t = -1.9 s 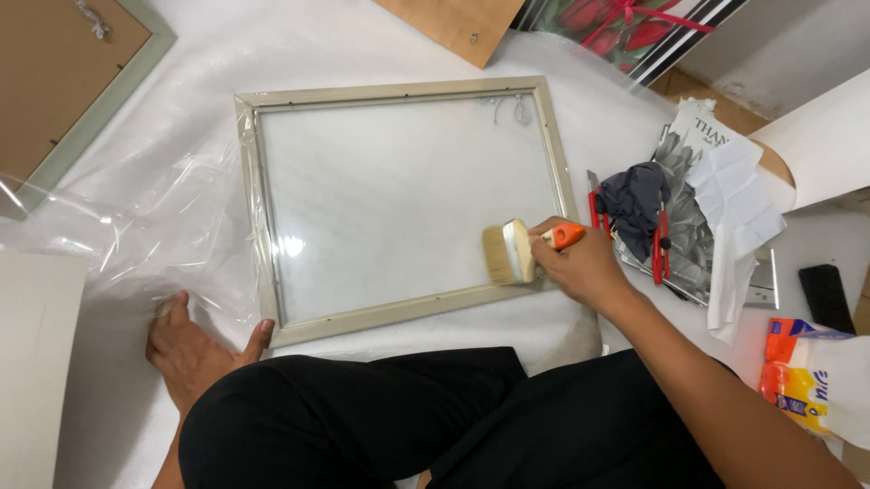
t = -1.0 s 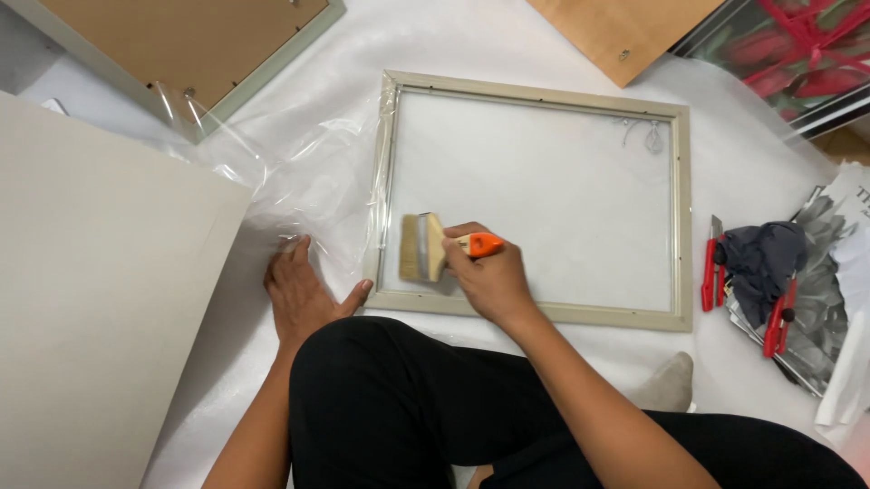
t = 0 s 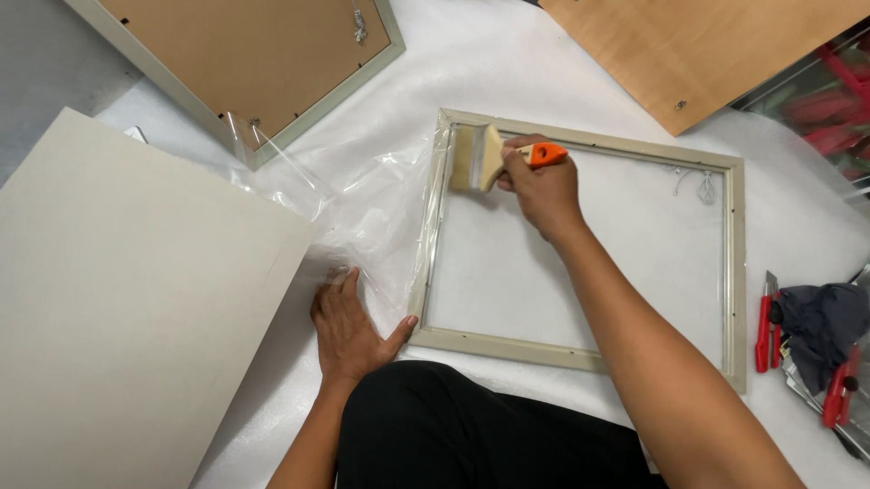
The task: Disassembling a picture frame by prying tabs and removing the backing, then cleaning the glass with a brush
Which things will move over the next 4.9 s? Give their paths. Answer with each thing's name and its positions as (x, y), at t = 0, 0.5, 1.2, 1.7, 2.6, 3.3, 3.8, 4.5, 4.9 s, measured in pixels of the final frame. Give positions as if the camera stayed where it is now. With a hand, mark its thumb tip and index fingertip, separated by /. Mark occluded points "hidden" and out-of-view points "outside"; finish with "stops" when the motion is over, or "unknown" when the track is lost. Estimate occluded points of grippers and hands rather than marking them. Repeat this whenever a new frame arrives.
paintbrush with orange-tipped handle: (495, 158) (511, 159) (522, 205) (521, 141) (780, 168) (627, 160) (500, 223) (668, 293) (572, 299)
left hand: (415, 322)/(357, 272) (415, 321)/(353, 267) (454, 119)/(415, 113) (463, 118)/(428, 127) (441, 128)/(432, 126) (425, 125)/(410, 131) (409, 125)/(395, 130) (432, 132)/(421, 129) (444, 128)/(438, 129)
right hand: (509, 159)/(503, 160) (528, 149)/(524, 149) (537, 191)/(533, 189) (543, 126)/(536, 126) (800, 153)/(799, 164) (652, 145)/(646, 146) (514, 224)/(507, 217) (677, 304)/(674, 292) (589, 314)/(582, 291)

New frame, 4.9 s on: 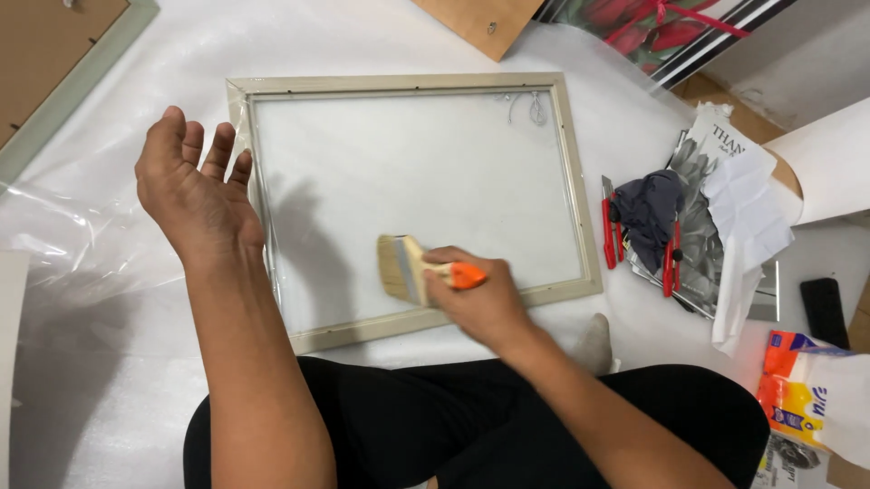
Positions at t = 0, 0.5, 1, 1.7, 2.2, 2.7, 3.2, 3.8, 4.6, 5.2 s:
paintbrush with orange-tipped handle: (419, 270) (547, 247) (334, 244) (397, 212) (534, 188) (334, 188) (547, 139) (525, 144) (546, 122) (309, 129)
left hand: (163, 118)/(180, 115) (138, 128)/(160, 115) (137, 115)/(157, 112) (150, 110)/(155, 120) (149, 111)/(165, 110) (163, 114)/(172, 120) (169, 113)/(181, 114) (163, 117)/(178, 117) (83, 150)/(84, 159) (88, 156)/(95, 170)
right hand: (437, 282)/(428, 259) (568, 237)/(566, 233) (349, 246)/(343, 242) (412, 212)/(403, 195) (546, 186)/(543, 178) (349, 186)/(342, 173) (556, 135)/(553, 125) (537, 130)/(537, 127) (558, 107)/(561, 105) (335, 145)/(314, 134)

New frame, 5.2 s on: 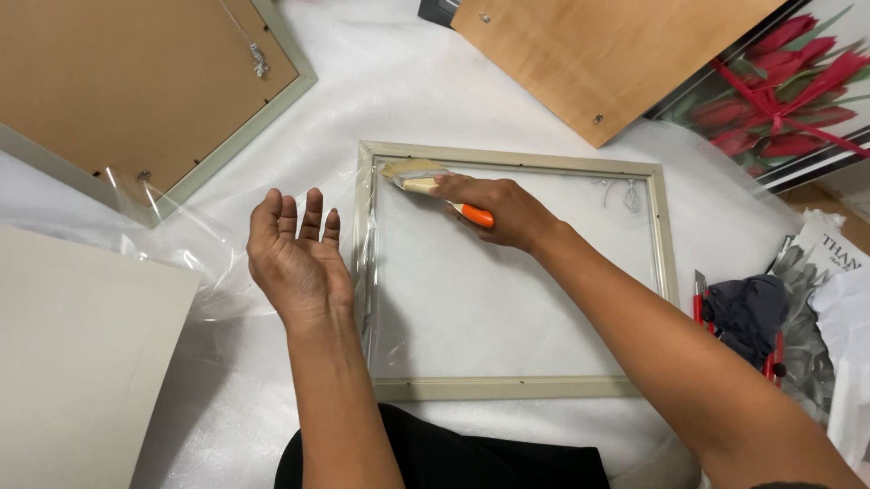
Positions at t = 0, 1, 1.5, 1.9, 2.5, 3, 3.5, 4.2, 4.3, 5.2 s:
paintbrush with orange-tipped handle: (431, 187) (700, 171) (503, 195) (416, 187) (425, 318) (430, 316) (605, 324) (689, 325) (658, 333) (659, 288)
left hand: (276, 194)/(272, 203) (284, 196)/(292, 195) (254, 195)/(253, 203) (241, 194)/(239, 201) (241, 208)/(242, 185) (251, 209)/(252, 188) (253, 206)/(254, 191) (274, 205)/(272, 181) (276, 202)/(273, 181) (279, 188)/(272, 194)
right hand: (450, 204)/(434, 192) (704, 192)/(700, 173) (523, 187)/(525, 177) (430, 184)/(432, 174) (442, 313)/(435, 303) (442, 317)/(431, 297) (617, 324)/(604, 310) (695, 327)/(693, 302) (680, 333)/(679, 314) (658, 289)/(664, 274)

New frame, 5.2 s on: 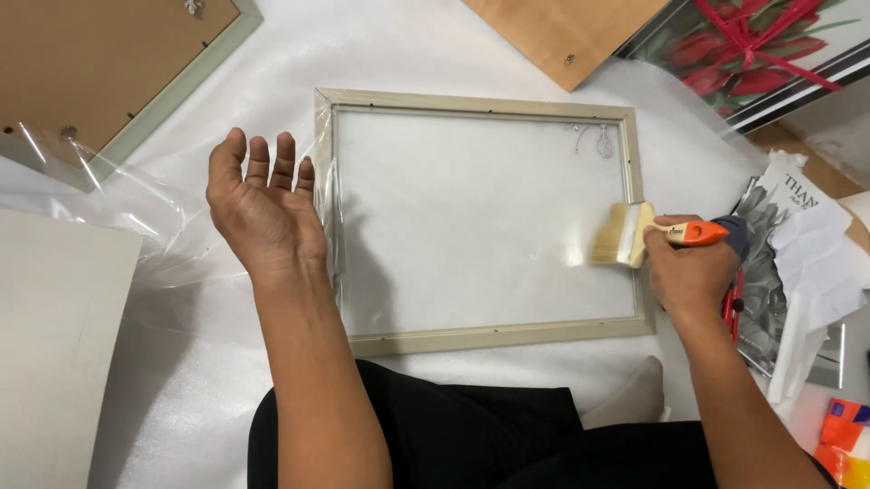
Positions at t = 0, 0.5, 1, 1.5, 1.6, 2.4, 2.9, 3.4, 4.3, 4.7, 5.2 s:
paintbrush with orange-tipped handle: (646, 234) (473, 215) (499, 157) (704, 216) (743, 291) (668, 313) (690, 320) stops
beige picture frame with glass: (484, 220) (484, 220) (484, 220) (484, 220) (484, 220) (510, 273) (519, 277) (514, 273) (507, 264) (485, 228) (470, 235)
left hand: (239, 135)/(233, 145) (241, 132)/(235, 144) (266, 130)/(266, 138) (323, 135)/(320, 136) (349, 141)/(342, 140) (545, 401)/(541, 375) (512, 384)/(507, 375) (539, 423)/(507, 418) (533, 462)/(510, 448) (496, 345)/(504, 328) (479, 338)/(488, 333)
right hand: (645, 235)/(651, 219) (489, 215)/(486, 199) (513, 158)/(515, 141) (707, 213)/(712, 208) (751, 260)/(747, 258) (669, 316)/(691, 298) (661, 375)/(658, 345) (658, 414)/(654, 388) (652, 348)/(656, 322) (638, 271)/(653, 253) (628, 263)/(651, 253)

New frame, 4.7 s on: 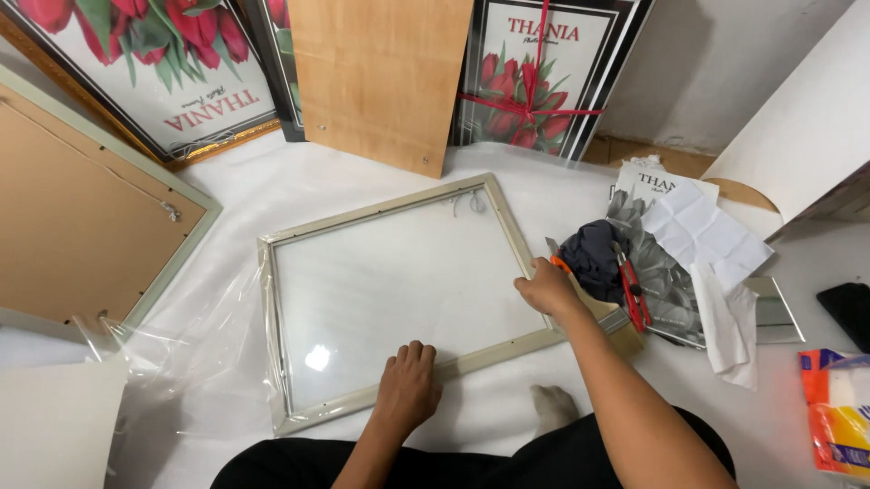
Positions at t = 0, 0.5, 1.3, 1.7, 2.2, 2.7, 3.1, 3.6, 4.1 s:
beige picture frame with glass: (401, 295) (394, 304) (391, 318) stops
left hand: (429, 382)/(429, 365) (418, 381)/(424, 375) (406, 406)/(415, 396) (429, 406)/(412, 398) (441, 368)/(425, 363) (442, 368)/(427, 359) (449, 374)/(433, 360) (465, 377)/(447, 366) (464, 379)/(447, 368)
right hand: (521, 283)/(535, 266) (510, 280)/(535, 267) (510, 269)/(529, 305) (509, 241)/(524, 253) (505, 235)/(507, 243) (512, 236)/(510, 240) (492, 235)/(500, 242) (497, 231)/(499, 234) (493, 240)/(486, 232)

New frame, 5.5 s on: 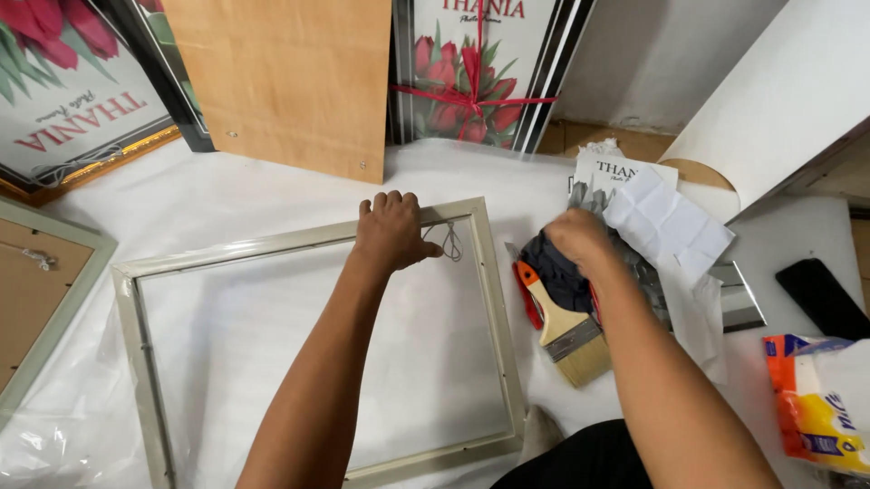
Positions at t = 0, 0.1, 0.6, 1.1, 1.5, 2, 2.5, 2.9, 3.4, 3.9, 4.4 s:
red utility knife: (600, 302) (600, 303) (549, 228) (492, 241) (493, 244) (485, 262) (482, 272) (511, 281) (521, 302) stops
right hand: (540, 234)/(549, 233) (576, 266)/(589, 261) (559, 246)/(561, 236) (501, 256)/(491, 250) (491, 259)/(485, 255) (481, 262)/(477, 260) (477, 266)/(476, 261) (492, 260)/(484, 257) (497, 189)/(457, 220) (491, 204)/(471, 220) (480, 219)/(460, 231)

